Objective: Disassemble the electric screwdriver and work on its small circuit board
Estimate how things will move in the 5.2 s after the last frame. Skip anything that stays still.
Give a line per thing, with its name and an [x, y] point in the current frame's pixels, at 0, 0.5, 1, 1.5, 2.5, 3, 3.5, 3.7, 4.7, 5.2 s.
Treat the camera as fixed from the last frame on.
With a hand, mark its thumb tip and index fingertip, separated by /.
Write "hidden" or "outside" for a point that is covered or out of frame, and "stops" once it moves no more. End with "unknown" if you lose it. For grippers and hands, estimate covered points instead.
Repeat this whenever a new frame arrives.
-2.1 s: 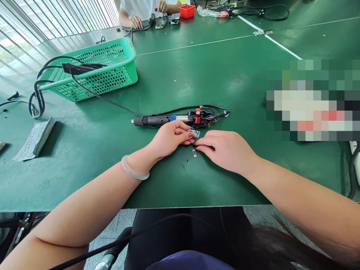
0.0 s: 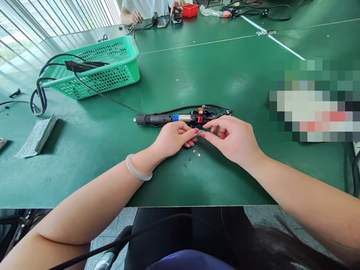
left hand: [200, 130]/[193, 137] [200, 139]/[192, 137] [196, 153]/[199, 157] [192, 145]/[200, 151] [195, 138]/[199, 135] [194, 138]/[198, 135] [192, 136]/[196, 133] [194, 140]/[194, 131] [197, 141]/[193, 137] [200, 140]/[193, 138]
right hand: [203, 133]/[204, 131] [204, 139]/[203, 136] [205, 140]/[203, 137] [206, 141]/[204, 137] [202, 142]/[203, 140] [203, 142]/[204, 140] [203, 142]/[205, 139] [204, 141]/[204, 139] [205, 140]/[202, 136] [202, 143]/[203, 140]

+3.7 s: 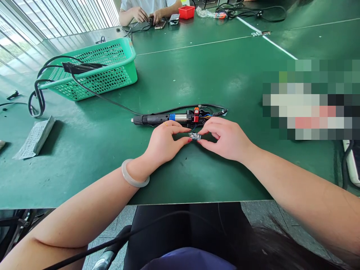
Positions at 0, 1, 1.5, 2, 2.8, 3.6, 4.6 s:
black electric screwdriver: [175, 118] [175, 118] [175, 118] [175, 118] [132, 153] [122, 152] [117, 155]
small circuit board: [195, 137] [195, 135] [193, 135] [185, 132] [127, 162] [112, 170] [101, 173]
left hand: [190, 139]/[190, 131] [193, 139]/[189, 136] [196, 139]/[189, 137] [190, 137]/[185, 134] [115, 179]/[122, 170] [104, 180]/[110, 174] [98, 177]/[99, 175]
right hand: [200, 140]/[200, 137] [200, 139]/[197, 135] [198, 141]/[199, 139] [203, 128]/[205, 115] [142, 198]/[139, 192] [128, 196]/[128, 191] [110, 206]/[115, 200]

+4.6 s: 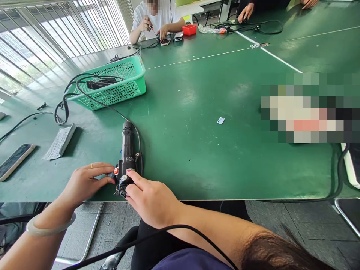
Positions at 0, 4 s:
black electric screwdriver: [128, 157] [134, 152]
small circuit board: [112, 175] [115, 167]

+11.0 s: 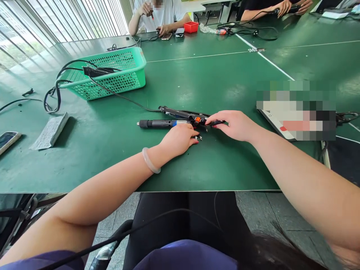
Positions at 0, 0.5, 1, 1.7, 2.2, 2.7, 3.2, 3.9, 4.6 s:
black electric screwdriver: [177, 124] [177, 124] [177, 124] [179, 120] [182, 117] [184, 122] [184, 123] [183, 123] [183, 118]
small circuit board: [197, 137] [192, 138] [192, 138] [192, 138] [192, 138] [192, 138] [192, 138] [189, 136] [187, 133]
left hand: [196, 141]/[197, 135] [177, 127]/[176, 122] [150, 129]/[145, 118] [144, 125]/[141, 115] [147, 123]/[143, 114] [147, 119]/[147, 113] [161, 125]/[159, 118] [188, 136]/[185, 135] [185, 133]/[184, 131]
right hand: [216, 125]/[205, 124] [206, 128]/[204, 116] [207, 123]/[202, 114] [208, 117]/[204, 114] [211, 112]/[208, 112] [211, 118]/[205, 116] [213, 118]/[207, 117] [211, 117]/[207, 111] [211, 115]/[207, 113]

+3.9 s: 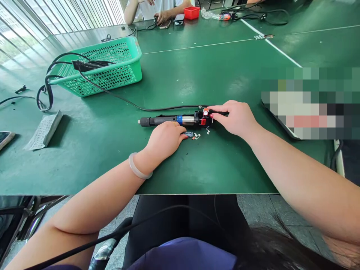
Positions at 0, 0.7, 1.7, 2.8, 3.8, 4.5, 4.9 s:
small circuit board: [188, 134] [186, 130] [195, 135] [193, 133] [193, 132] stops
left hand: [187, 135]/[184, 133] [184, 131]/[183, 129] [191, 136]/[192, 134] [190, 134]/[193, 128] [192, 130]/[196, 125] [195, 133]/[198, 126] [194, 133]/[200, 126]
right hand: [212, 114]/[207, 107] [212, 112]/[207, 108] [216, 110]/[211, 103] [198, 127]/[199, 131] stops

